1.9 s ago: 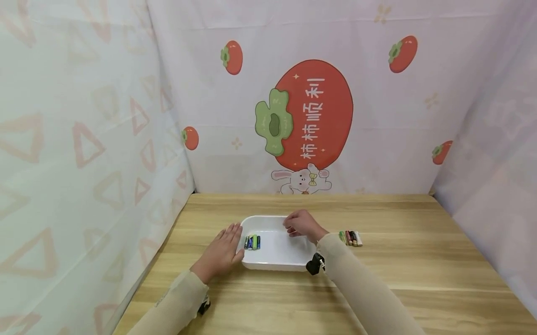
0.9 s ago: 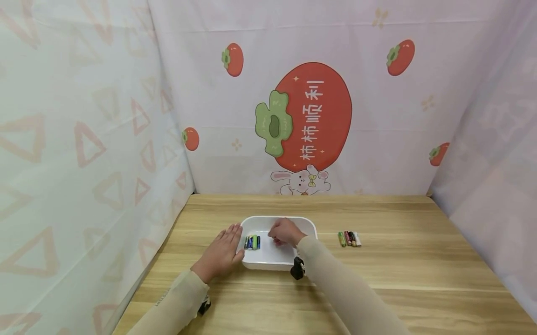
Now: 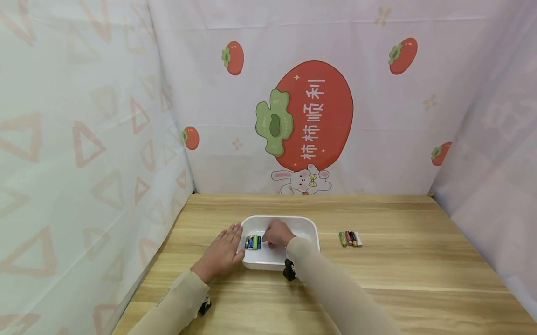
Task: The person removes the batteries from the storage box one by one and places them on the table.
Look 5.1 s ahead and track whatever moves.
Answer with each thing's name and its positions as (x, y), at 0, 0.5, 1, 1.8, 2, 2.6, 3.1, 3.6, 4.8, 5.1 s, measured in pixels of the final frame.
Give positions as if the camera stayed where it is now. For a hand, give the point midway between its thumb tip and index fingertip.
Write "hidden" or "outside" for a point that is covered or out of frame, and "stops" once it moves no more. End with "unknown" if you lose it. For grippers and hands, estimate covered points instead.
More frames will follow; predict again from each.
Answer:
dark blue battery: (259, 242) (259, 242) (259, 243) (259, 243) (259, 243) (260, 239) (261, 236) (265, 234) (282, 227) (291, 228)
right hand: (263, 243) (258, 244) (258, 244) (262, 244) (261, 244) (258, 239) (259, 236) (262, 235) (282, 226) (291, 226)

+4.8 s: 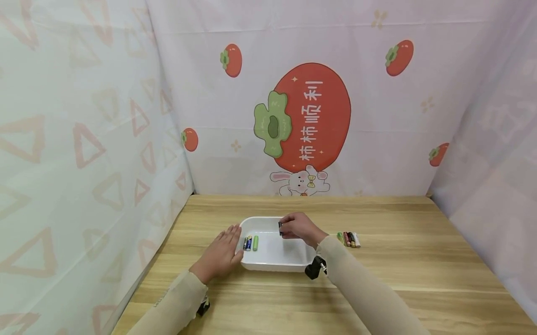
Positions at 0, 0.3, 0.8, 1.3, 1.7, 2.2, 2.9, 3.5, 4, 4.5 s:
dark blue battery: (280, 228) (289, 228) (300, 228) (311, 227) (320, 227) (333, 229) (347, 233) (360, 237) stops
right hand: (280, 227) (289, 226) (299, 226) (311, 226) (319, 224) (333, 227) (347, 231) (360, 234) stops

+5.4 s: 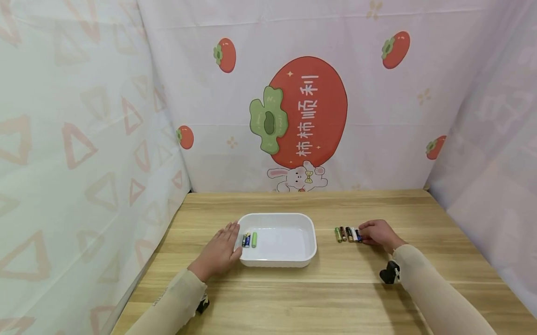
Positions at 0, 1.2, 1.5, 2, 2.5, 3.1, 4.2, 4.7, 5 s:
right hand: (361, 231) (325, 217) (312, 217) (288, 223) (274, 228) (260, 235) (253, 243) stops

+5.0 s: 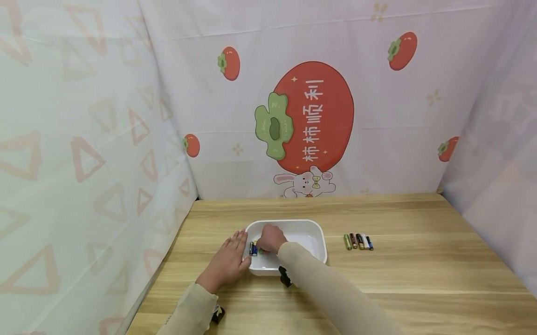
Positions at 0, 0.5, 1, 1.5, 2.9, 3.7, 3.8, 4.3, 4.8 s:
light green battery: (260, 248) (263, 247) (263, 245) (264, 242) (281, 240) (294, 237) (296, 235) (304, 234) (312, 232)
right hand: (260, 249) (261, 248) (260, 245) (262, 242) (280, 241) (292, 237) (294, 235) (302, 233) (311, 230)

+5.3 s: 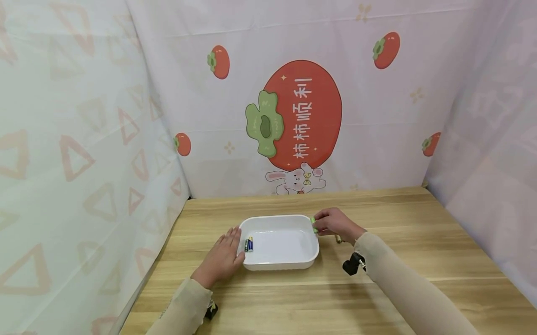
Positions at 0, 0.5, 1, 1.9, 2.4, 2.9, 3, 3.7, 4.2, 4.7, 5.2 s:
light green battery: (314, 224) (326, 225) (337, 225) (352, 227) (358, 229) (363, 231) stops
right hand: (314, 223) (326, 223) (337, 224) (353, 226) (358, 228) (363, 230) stops

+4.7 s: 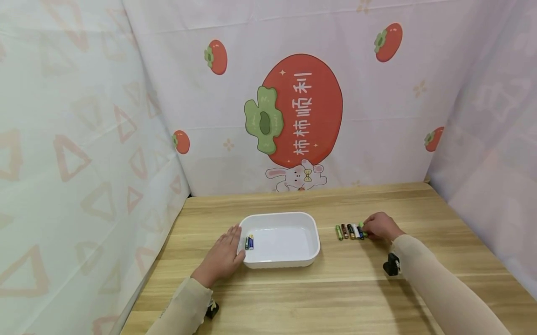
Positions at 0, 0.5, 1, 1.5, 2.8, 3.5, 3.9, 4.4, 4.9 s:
right hand: (365, 229) (365, 229) (366, 230) (360, 222) (308, 212) (292, 218) (283, 223) (275, 227) (263, 228)

